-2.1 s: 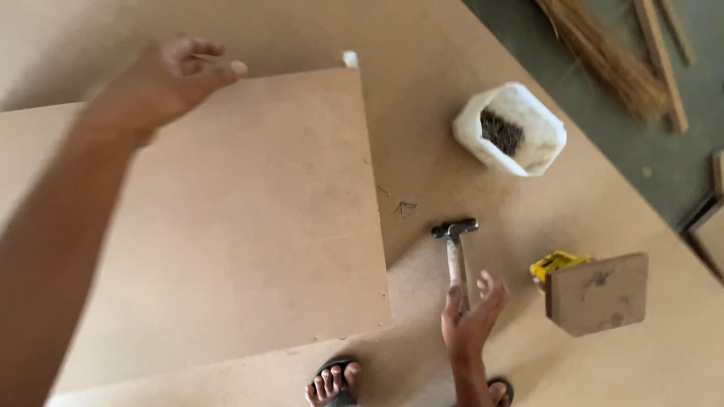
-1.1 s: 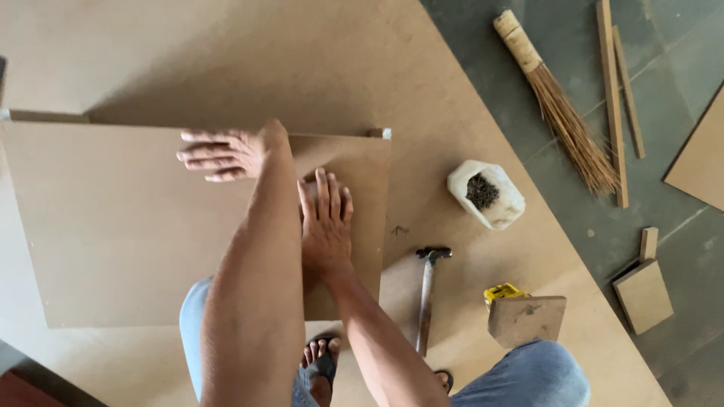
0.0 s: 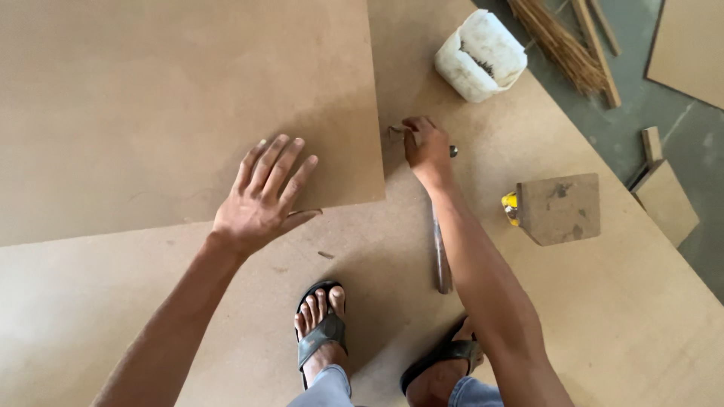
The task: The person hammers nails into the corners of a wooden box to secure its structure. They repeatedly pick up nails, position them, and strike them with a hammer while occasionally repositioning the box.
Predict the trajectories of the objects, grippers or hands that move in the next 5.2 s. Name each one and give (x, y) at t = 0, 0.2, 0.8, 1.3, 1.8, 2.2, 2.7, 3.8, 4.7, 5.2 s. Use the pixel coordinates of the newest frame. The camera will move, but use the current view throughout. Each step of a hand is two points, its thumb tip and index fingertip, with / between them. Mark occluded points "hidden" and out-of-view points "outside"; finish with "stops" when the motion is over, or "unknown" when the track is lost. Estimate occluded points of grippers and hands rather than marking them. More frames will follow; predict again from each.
wooden box: (170, 102) (176, 95) (149, 103) stops
ball-peen hammer: (437, 226) (437, 226) (437, 226) (437, 226) (437, 226) (437, 226) (437, 227) (345, 169) (294, 178) (304, 173)
small nail: hidden hidden (399, 132) (344, 198) (271, 201) (260, 198) (254, 136) (244, 123) (246, 130) (255, 125)
left hand: (320, 215)/(315, 155) (323, 194)/(313, 135) (323, 163)/(339, 144) (335, 211)/(332, 202) (263, 208)/(263, 204) (255, 209)/(250, 203) (243, 145)/(243, 141) (234, 134)/(231, 132) (235, 138)/(229, 134) (250, 186)/(248, 171)
right hand: (411, 128)/(408, 119) (398, 130)/(395, 123) (395, 139)/(395, 136) (345, 201)/(344, 174) (332, 119)/(384, 89) (284, 144)/(327, 106) (424, 193)/(454, 171) (352, 209)/(364, 193) (321, 208)/(330, 190) (333, 209)/(344, 192)

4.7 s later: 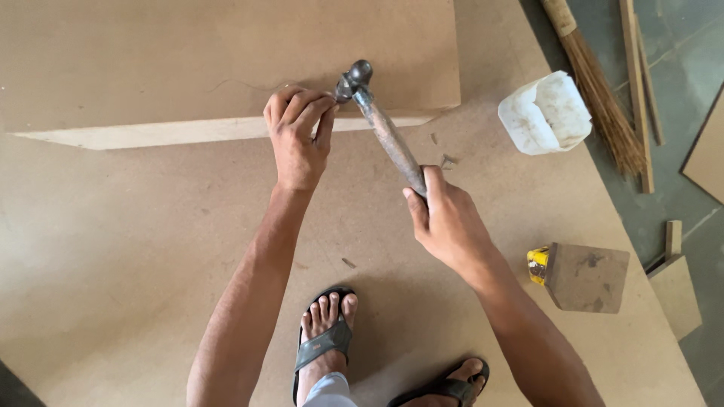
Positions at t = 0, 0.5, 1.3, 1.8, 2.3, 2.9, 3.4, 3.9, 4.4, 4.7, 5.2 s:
wooden box: (226, 57) (226, 57) (226, 57) (226, 57) (226, 57) (226, 57) (226, 57) (226, 57) (226, 57) (226, 57) (253, 67)
ball-peen hammer: (398, 153) (424, 151) (415, 159) (393, 157) (402, 167) (420, 208) (418, 228) (410, 227) stops
left hand: (335, 104)/(333, 99) (327, 156)/(331, 140) (325, 155)/(329, 141) (324, 155)/(327, 139) (322, 153)/(328, 139) (347, 195)/(336, 177) (338, 212)/(327, 183) (295, 198)/(286, 170) (293, 200)/(281, 171) stops
right hand: (406, 191)/(421, 176) (422, 194)/(438, 180) (403, 194)/(417, 178) (397, 194)/(411, 179) (397, 195)/(411, 180) (406, 222)/(414, 217) (404, 234)/(414, 241) (422, 113)/(482, 98) (336, 126)/(400, 107) (293, 146)/(349, 113) (390, 94)/(439, 111)

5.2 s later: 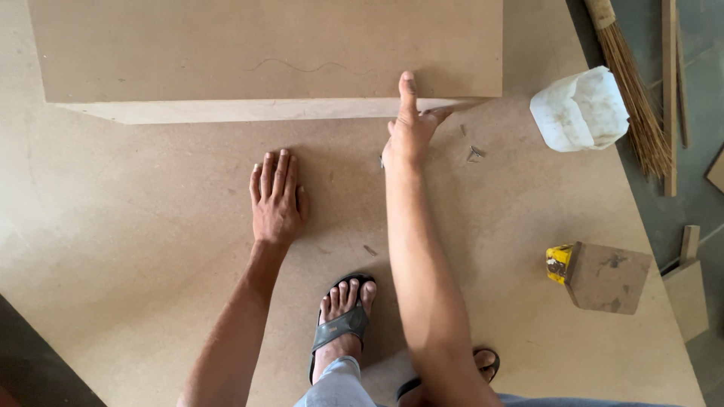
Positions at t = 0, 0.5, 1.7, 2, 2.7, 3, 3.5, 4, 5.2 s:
wooden box: (269, 45) (286, 7) stops
ball-peen hammer: (418, 217) (418, 217) (421, 238) (383, 178) (381, 182) (370, 179) (381, 173) (370, 159) (341, 162)
small nail: hidden hidden (365, 228) (314, 174) (220, 74) (224, 73) (218, 76) (211, 76) (212, 82)
left hand: (300, 187)/(291, 156) (294, 190)/(288, 176) (359, 239)/(356, 229) (314, 178)/(308, 175) (212, 73)/(212, 68) (220, 76)/(218, 73) (216, 78)/(215, 75) (206, 80)/(204, 76) (207, 82)/(206, 81)
right hand: (406, 81)/(454, 101) (406, 104)/(412, 100) (393, 205)/(401, 194) (371, 204)/(370, 197) (373, 202)/(378, 207) (363, 200)/(367, 201) (373, 194)/(375, 197) (364, 181)/(366, 185) (337, 186)/(346, 181)

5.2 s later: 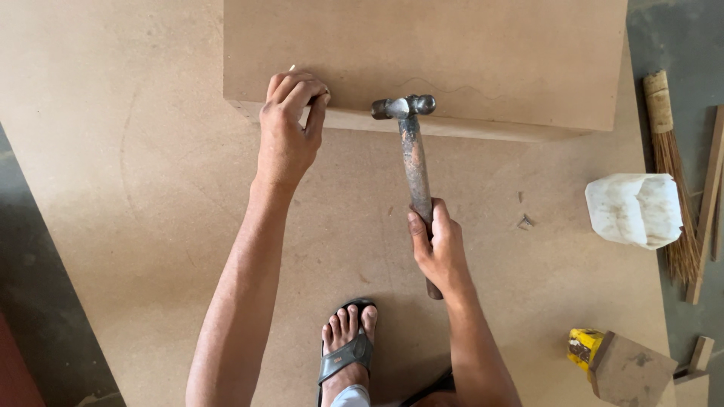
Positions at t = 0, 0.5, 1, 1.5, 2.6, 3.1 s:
ball-peen hammer: (420, 192) (419, 190) (412, 155) (399, 147) (397, 146) (405, 138)
left hand: (322, 94)/(323, 93) (322, 94)/(323, 93) (327, 97)/(324, 91) (325, 100)/(324, 91) (303, 130)/(313, 116) (300, 141)/(310, 137)
right hand: (409, 213)/(415, 209) (407, 215)/(413, 212) (416, 193)/(430, 186) (410, 189)/(427, 179) (408, 182)/(423, 174) (410, 184)/(426, 172)

